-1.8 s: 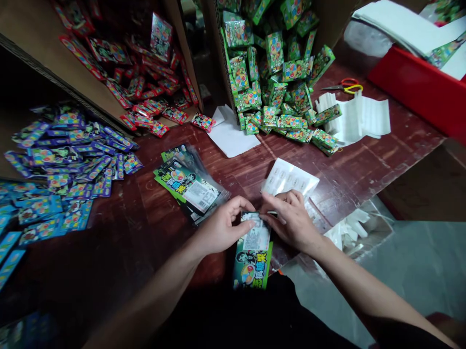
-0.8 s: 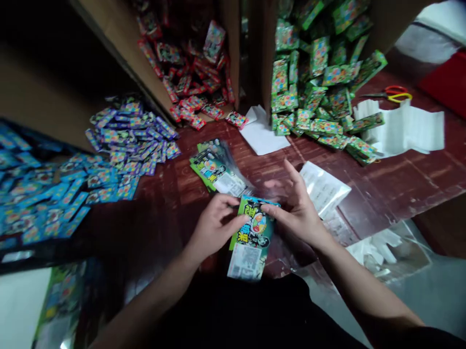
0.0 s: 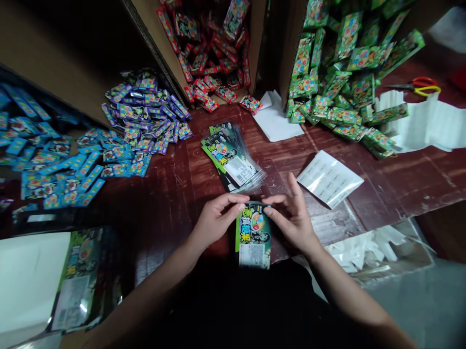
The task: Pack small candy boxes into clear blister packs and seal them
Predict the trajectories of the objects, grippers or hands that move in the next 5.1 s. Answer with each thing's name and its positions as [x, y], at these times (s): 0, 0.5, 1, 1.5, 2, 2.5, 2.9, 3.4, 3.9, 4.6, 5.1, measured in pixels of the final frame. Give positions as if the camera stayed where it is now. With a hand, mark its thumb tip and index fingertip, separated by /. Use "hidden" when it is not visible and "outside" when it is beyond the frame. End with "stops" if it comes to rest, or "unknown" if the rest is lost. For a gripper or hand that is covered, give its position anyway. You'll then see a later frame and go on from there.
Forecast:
green printed blister pack: [254, 236] [254, 244] [259, 249] [256, 247] [177, 227] [59, 276] stops
green printed blister pack: [231, 160] [231, 160] [231, 160] [231, 160] [231, 160] [231, 160] [230, 157] [234, 206] [207, 233] [199, 206] [196, 203]
left hand: [245, 206]/[247, 201] [251, 211]/[251, 209] [257, 218]/[258, 212] [258, 215]/[258, 209] [187, 241]/[145, 202] unknown
right hand: [269, 210]/[290, 175] [270, 208]/[284, 171] [267, 223]/[267, 219] [264, 217]/[263, 209] [202, 223]/[198, 199] [249, 173]/[259, 161] [255, 168]/[257, 172] [247, 182]/[248, 165] [227, 222]/[233, 225] [204, 196]/[210, 192] [170, 174]/[179, 164]

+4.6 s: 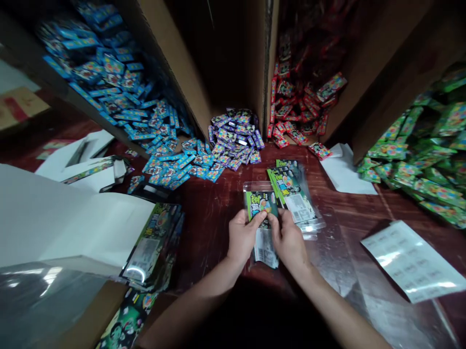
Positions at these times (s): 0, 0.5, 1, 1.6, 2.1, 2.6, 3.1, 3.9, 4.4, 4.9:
small blue candy box: [216, 172] [216, 172] [217, 167] [324, 243] [328, 250] [320, 258] [316, 255] [302, 247] stops
small purple candy box: hidden hidden [255, 173] [349, 244] [340, 245] [333, 249] [327, 255] stops
small red candy box: [320, 150] [320, 150] [320, 150] [320, 150] [320, 150] [320, 150] [320, 150] [329, 157] [351, 224] [372, 264]
small green candy box: hidden hidden hidden hidden hidden hidden [387, 161] [389, 168] [399, 279] [415, 307]
left hand: [265, 213]/[262, 211] [222, 176]/[214, 167] [218, 178]/[211, 166] [326, 264]/[322, 224] [319, 263]/[331, 225] [319, 281]/[319, 242] [325, 281]/[334, 245] [338, 157]/[345, 141] [357, 224]/[369, 209] [366, 280]/[380, 299]
right hand: [270, 216]/[271, 214] [245, 187]/[251, 180] [258, 185]/[260, 165] [356, 254]/[348, 245] [362, 265]/[364, 251] [333, 252]/[339, 234] [361, 204]/[357, 188] [389, 172]/[393, 182] [416, 294]/[405, 304] [408, 332]/[423, 344]

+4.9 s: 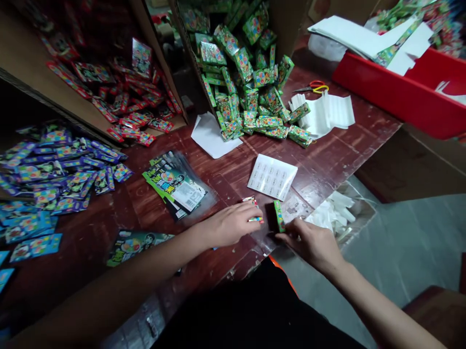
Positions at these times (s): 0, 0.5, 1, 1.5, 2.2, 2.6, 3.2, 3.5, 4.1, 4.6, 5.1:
green printed blister pack: [142, 248] [142, 248] [142, 248] [166, 276] [182, 263] [184, 259] [191, 257] [193, 255] [193, 251] [195, 250] [201, 246]
small blue candy box: [214, 233] [214, 233] [214, 233] [213, 235] [218, 245] hidden hidden hidden hidden hidden hidden
small purple candy box: [230, 224] [230, 224] [230, 224] [227, 235] [230, 239] [226, 239] [225, 241] hidden hidden hidden hidden
small red candy box: [252, 208] [249, 219] [246, 221] [243, 229] [238, 241] [236, 240] [233, 240] [229, 240] [225, 224] [227, 236] hidden
small green candy box: [279, 216] [272, 214] [262, 228] [251, 224] hidden hidden [243, 239] [239, 237] [235, 227] [237, 230] [228, 229]
left hand: [250, 225]/[262, 230] [252, 230]/[252, 199] [140, 276]/[172, 238] [179, 295]/[177, 253] [197, 283]/[189, 239] [202, 274]/[191, 234] [207, 273]/[200, 232] [207, 272]/[204, 232] [208, 264]/[195, 230] [211, 267]/[201, 229] [217, 262]/[205, 225]
right hand: [282, 235]/[292, 232] [275, 231]/[268, 195] [261, 262]/[250, 212] [217, 253]/[207, 225] [239, 269]/[218, 227] [230, 258]/[220, 232] [244, 260]/[225, 225] [240, 256]/[220, 229] [234, 242]/[225, 210] [248, 253]/[232, 210] [248, 239]/[230, 210]

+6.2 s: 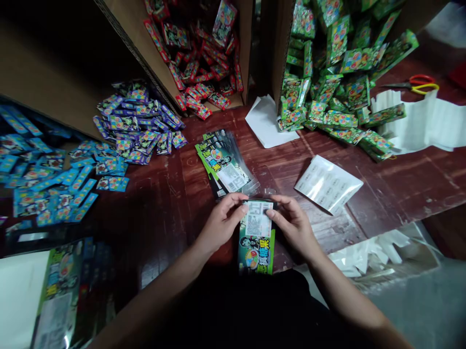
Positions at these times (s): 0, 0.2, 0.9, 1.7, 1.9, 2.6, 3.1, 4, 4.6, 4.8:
green printed blister pack: [256, 238] [255, 235] [263, 231] [271, 227] [269, 228] [266, 238] [275, 240] [275, 216] stops
white sticker sheet: [328, 184] [328, 184] [328, 184] [328, 184] [328, 184] [328, 184] [328, 184] [326, 185] [303, 175] [299, 172]
left hand: [247, 207]/[247, 200] [245, 201]/[247, 198] [259, 199]/[257, 198] [268, 182]/[261, 185] [264, 186]/[256, 189] [259, 209]/[259, 194] [276, 203]/[275, 205] [288, 186]/[293, 166] [304, 154]/[294, 155] [296, 148]/[287, 153]
right hand: [271, 212]/[273, 196] [270, 209]/[268, 201] [272, 200]/[273, 201] [294, 215]/[296, 204] [289, 216]/[288, 203] [283, 214]/[279, 210] [294, 209]/[288, 210] [333, 179]/[340, 162] [329, 164]/[326, 166] [325, 157]/[319, 164]

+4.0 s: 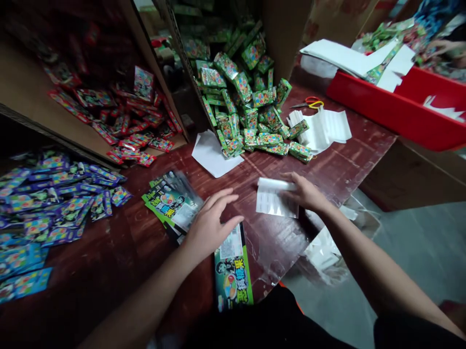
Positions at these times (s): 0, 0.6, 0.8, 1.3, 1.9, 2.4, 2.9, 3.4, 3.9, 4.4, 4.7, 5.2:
green printed blister pack: [232, 267] [232, 267] [232, 267] [232, 267] [232, 267] [232, 267] [232, 267] [225, 283] [224, 292] [205, 239] [219, 283] [221, 301]
white sticker sheet: [277, 198] [252, 199] [248, 198] [262, 196] [261, 189] [262, 189] [266, 191] stops
left hand: [240, 215]/[239, 195] [244, 183]/[240, 183] [237, 179]/[234, 183] [249, 178]/[247, 177] [267, 200]/[269, 197] [263, 196]/[266, 197] [242, 196]/[252, 194] [215, 246]/[221, 239] [217, 254]/[217, 233] [160, 272]/[139, 246] [204, 267]/[191, 251] [199, 273]/[201, 268]
right hand: [279, 193]/[281, 176] [266, 185]/[268, 186] [262, 180]/[262, 185] [278, 180]/[277, 184] [275, 182]/[277, 178] [281, 171]/[278, 172] [283, 192]/[284, 163] [218, 244]/[209, 213] [222, 248]/[208, 222] [240, 238]/[255, 201] [226, 249]/[242, 199] [232, 269]/[245, 231]

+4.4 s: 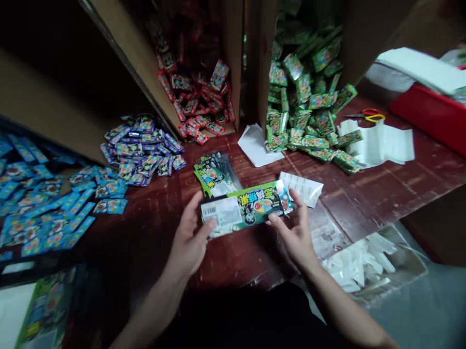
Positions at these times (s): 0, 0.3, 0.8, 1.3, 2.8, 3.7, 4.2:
green printed blister pack: [246, 207] [255, 245] [249, 262] [246, 266] [148, 339] outside outside
green printed blister pack: [216, 177] [216, 177] [216, 177] [216, 177] [216, 177] [214, 197] [201, 251]
left hand: [210, 220]/[196, 197] [244, 229]/[234, 213] [236, 233]/[237, 231] [237, 233]/[238, 233] [133, 296]/[140, 286] [201, 214]/[197, 205] [211, 233]/[213, 238]
right hand: [277, 215]/[296, 189] [266, 219]/[290, 181] [262, 241]/[281, 212] [255, 239]/[268, 200] [152, 290]/[149, 287] [227, 225]/[222, 215] [206, 219]/[201, 211]

